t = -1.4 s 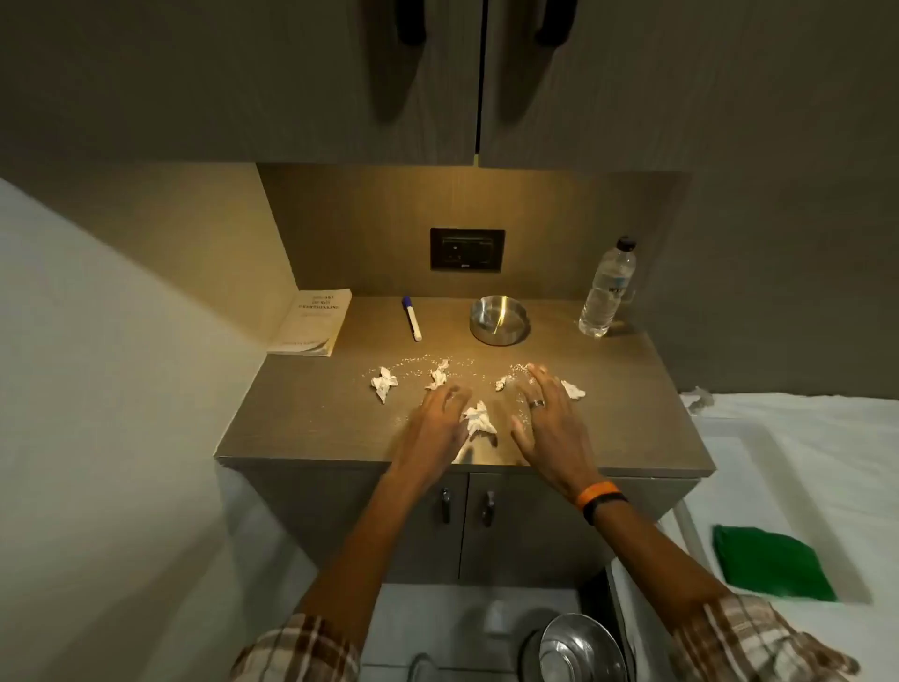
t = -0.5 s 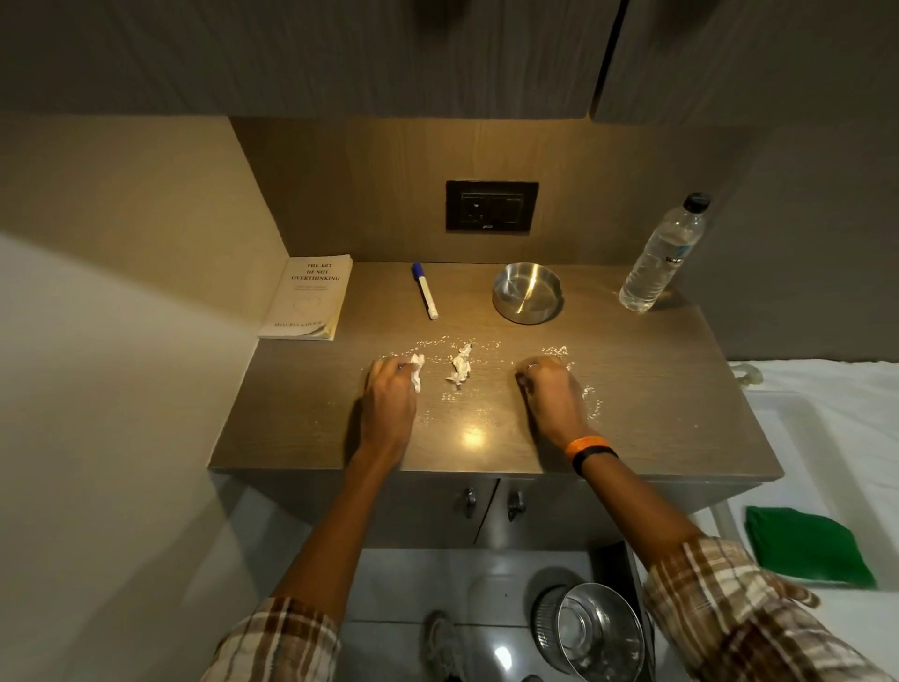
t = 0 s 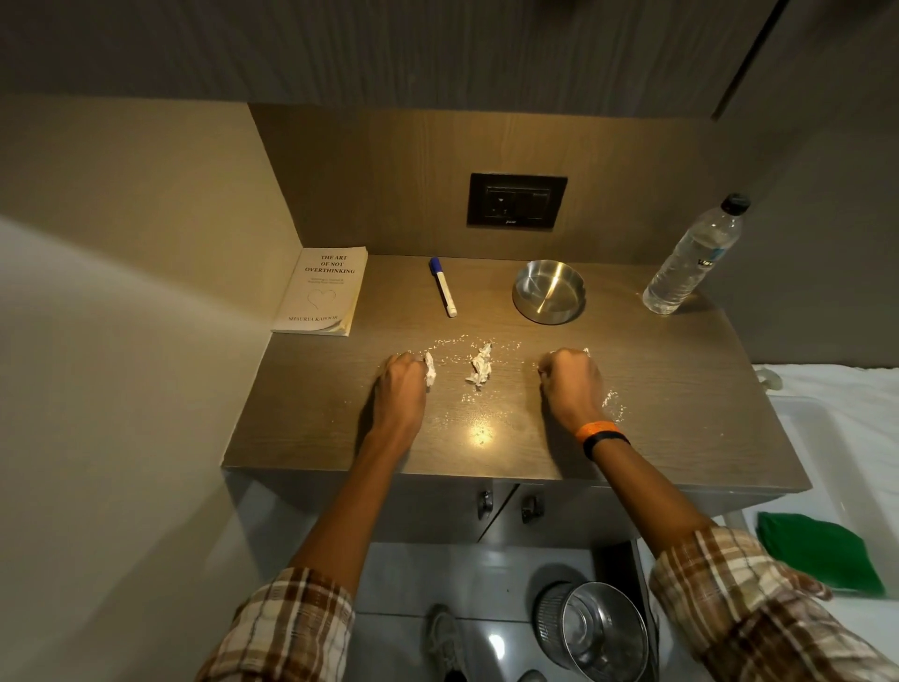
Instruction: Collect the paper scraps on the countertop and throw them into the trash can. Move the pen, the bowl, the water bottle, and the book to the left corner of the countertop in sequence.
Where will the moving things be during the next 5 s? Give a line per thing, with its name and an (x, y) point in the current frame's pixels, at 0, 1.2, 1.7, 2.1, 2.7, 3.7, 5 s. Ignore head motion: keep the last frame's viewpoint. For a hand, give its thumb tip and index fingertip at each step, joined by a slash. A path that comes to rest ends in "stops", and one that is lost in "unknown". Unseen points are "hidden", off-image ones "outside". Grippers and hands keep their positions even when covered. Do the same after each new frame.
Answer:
crumpled white paper scrap: (428, 368) (621, 605) hidden hidden hidden hidden hidden
white pen with blue cap: (442, 287) (442, 287) (442, 287) (442, 287) (442, 287) (410, 272) (291, 271)
left hand: (423, 383)/(424, 373) (625, 606)/(625, 598) (599, 642)/(594, 612) (663, 645)/(641, 588) (540, 434)/(506, 374) (411, 312)/(406, 278) (403, 308)/(372, 260)
right hand: (559, 374)/(549, 384) (647, 614)/(646, 627) (629, 645)/(628, 635) (663, 638)/(676, 598) (550, 429)/(564, 376) (421, 312)/(405, 293) (406, 308)/(421, 270)

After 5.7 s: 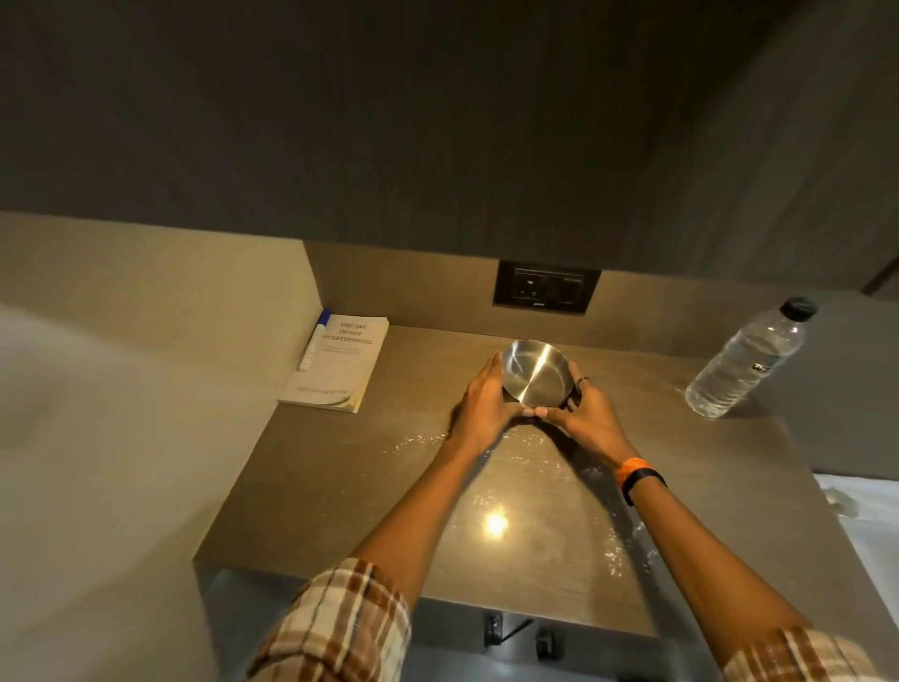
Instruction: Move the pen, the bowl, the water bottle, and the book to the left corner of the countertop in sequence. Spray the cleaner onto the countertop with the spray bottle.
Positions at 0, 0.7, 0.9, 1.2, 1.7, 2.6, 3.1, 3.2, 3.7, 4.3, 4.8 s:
round steel bowl: (535, 374) (348, 337) stops
clear water bottle with black cap: (747, 360) (747, 360) (747, 360) (747, 360) (747, 360) (563, 351) (402, 320) (402, 314) stops
left hand: (531, 411)/(495, 351) (332, 360)/(321, 340) (337, 358)/(319, 331) (436, 401)/(404, 348) (674, 429)/(650, 380) (548, 379)/(537, 344) (393, 344)/(385, 327) (392, 336)/(384, 318) (402, 368)/(390, 330) (816, 550)/(797, 483) (851, 541)/(815, 476)
right hand: (520, 413)/(545, 364) (361, 359)/(369, 350) (358, 362)/(373, 339) (444, 405)/(473, 353) (720, 434)/(758, 416) (556, 378)/(559, 339) (405, 348)/(417, 313) (403, 338)/(418, 309) (438, 357)/(451, 330) (855, 537)/(864, 507) (879, 528)/outside

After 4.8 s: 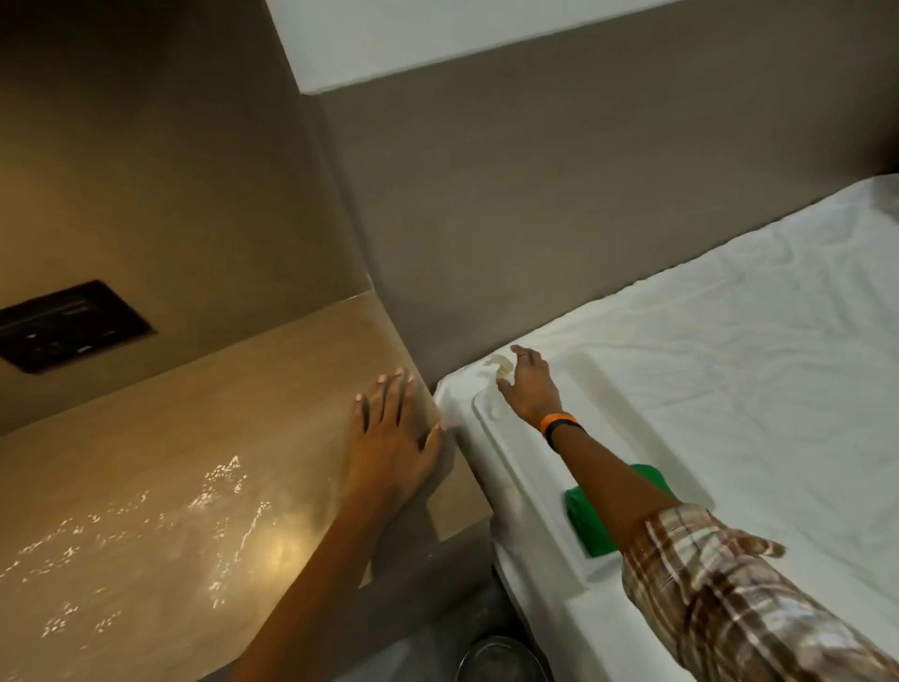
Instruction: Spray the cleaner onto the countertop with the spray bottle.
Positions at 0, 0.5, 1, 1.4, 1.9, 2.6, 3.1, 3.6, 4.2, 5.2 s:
small clear spray bottle: (499, 384) (504, 368) (422, 460) outside outside (36, 666) outside (110, 557) (323, 474) (525, 411)
left hand: (437, 421)/(408, 376) (439, 421)/(408, 377) (362, 484)/(328, 431) outside outside outside outside outside (150, 586)/(136, 523) (418, 405)/(386, 367)
right hand: (503, 379)/(517, 350) (505, 366)/(497, 354) (361, 397)/(371, 427) outside outside outside outside (17, 484)/(72, 506) (260, 411)/(287, 442) (510, 373)/(513, 392)

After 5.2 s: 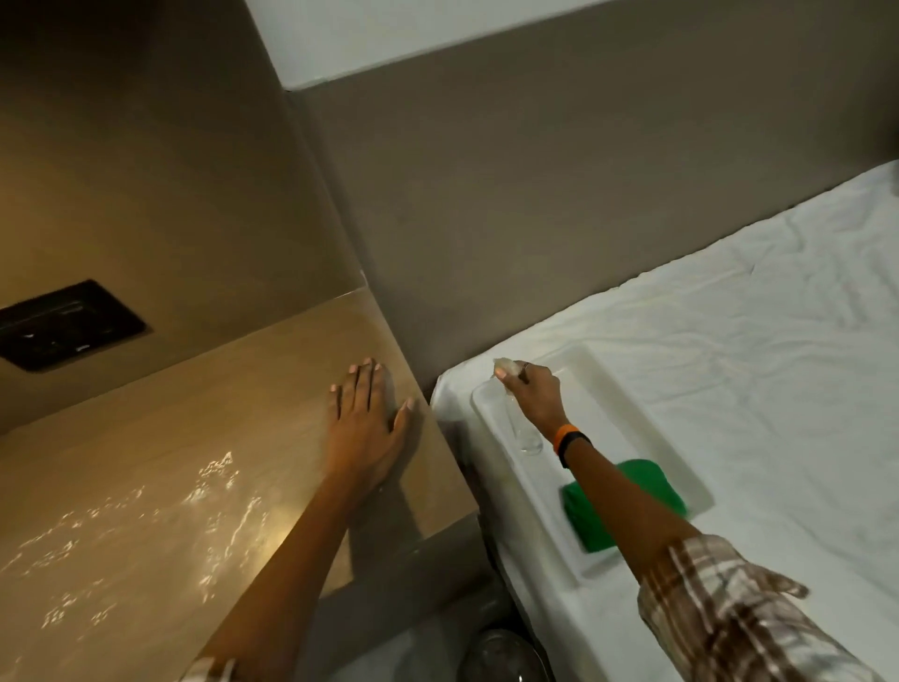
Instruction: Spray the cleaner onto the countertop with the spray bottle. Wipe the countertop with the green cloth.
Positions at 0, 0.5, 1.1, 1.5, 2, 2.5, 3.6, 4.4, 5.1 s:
small clear spray bottle: (517, 406) (495, 391) (505, 383) stops
folded green cloth: (622, 503) (622, 503) (622, 503) (622, 503) (618, 502) (594, 431) (307, 511) (232, 425) (186, 455)
left hand: (405, 401)/(374, 365) (407, 402)/(375, 364) (442, 391)/(409, 351) (585, 485)/(580, 443) (593, 521)/(581, 494) (552, 441)/(555, 422) (119, 557)/(120, 520) outside outside
right hand: (500, 369)/(503, 387) (496, 379)/(488, 374) (521, 388)/(518, 364) (624, 479)/(634, 449) (636, 500)/(650, 469) (610, 429)/(609, 420) (287, 473)/(350, 434) (219, 444)/(224, 391) (144, 458)/(198, 403)

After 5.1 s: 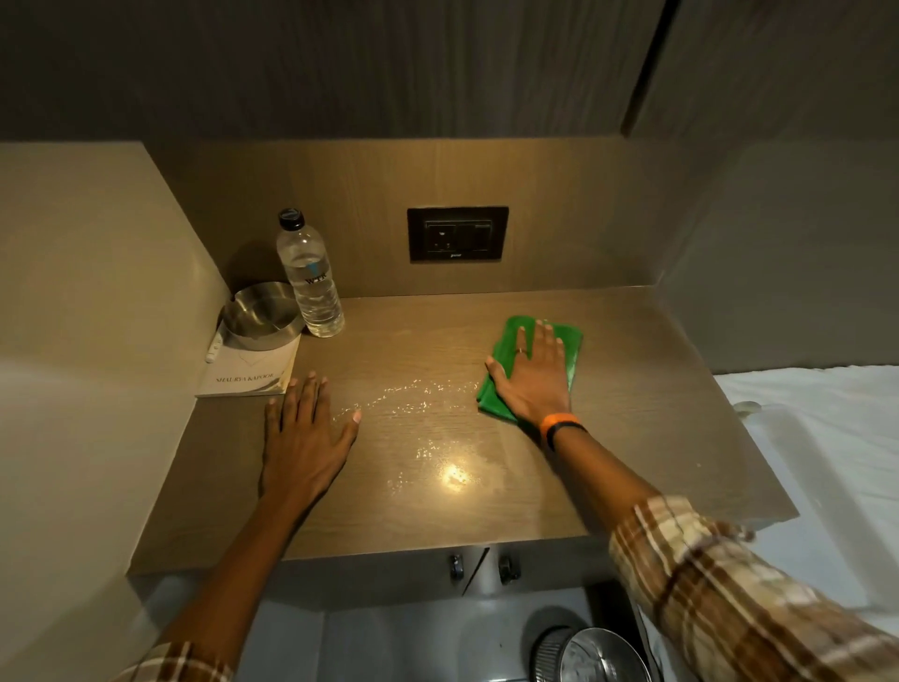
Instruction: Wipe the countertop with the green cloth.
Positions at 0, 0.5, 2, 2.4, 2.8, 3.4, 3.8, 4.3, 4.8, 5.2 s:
folded green cloth: (530, 370) (541, 460) (398, 403) (349, 448) (285, 503) (300, 529) (437, 531) (515, 531) (725, 495) outside
left hand: (352, 416)/(321, 380) (354, 415)/(322, 381) (442, 393)/(424, 352) (391, 427)/(357, 388) (322, 466)/(257, 457) (258, 501)/(250, 486) (410, 522)/(398, 504) (467, 497)/(458, 471) (656, 470)/(638, 443) (856, 504)/(838, 475)
right hand: (494, 359)/(527, 332) (490, 456)/(524, 412) (479, 433)/(503, 392) (475, 436)/(503, 393) (477, 438)/(503, 393) (284, 569)/(268, 514) (486, 548)/(438, 525) (558, 503)/(575, 481) (739, 450)/(750, 453) outside

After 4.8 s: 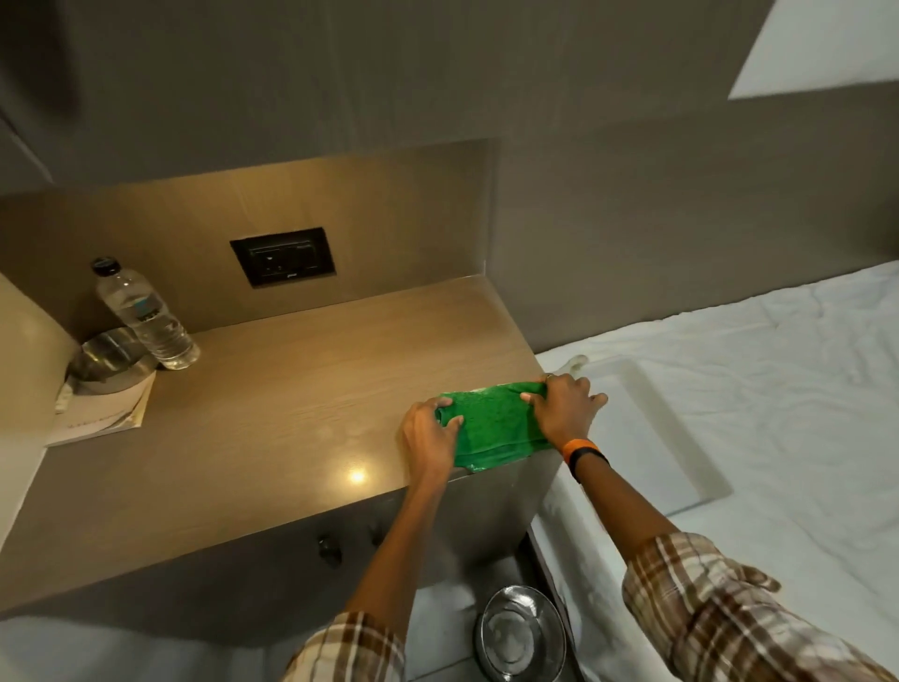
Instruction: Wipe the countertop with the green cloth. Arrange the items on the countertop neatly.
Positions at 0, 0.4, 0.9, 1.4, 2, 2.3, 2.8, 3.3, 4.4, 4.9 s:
clear water bottle with black cap: (146, 315) (146, 315) (146, 315) (146, 315) (146, 315) (146, 315) (146, 315) (176, 321) (453, 265) (437, 269)
folded green cloth: (497, 423) (637, 417) (678, 445) (656, 482) (678, 470) (678, 470) hidden hidden hidden hidden
left hand: (461, 419)/(449, 401) (605, 410)/(593, 392) (646, 450)/(638, 434) (632, 498)/(617, 462) (587, 364)/(553, 317) (399, 369)/(355, 326) (160, 358)/(107, 329) (186, 336)/(179, 329) (455, 292)/(444, 282) (327, 358)/(308, 337)
right hand: (530, 390)/(541, 391) (651, 401)/(656, 398) (698, 439)/(706, 428) (674, 489)/(669, 465) (583, 366)/(600, 324) (415, 364)/(428, 311) (177, 353)/(200, 307) (192, 334)/(198, 316) (454, 288)/(456, 280) (371, 359)/(355, 344)

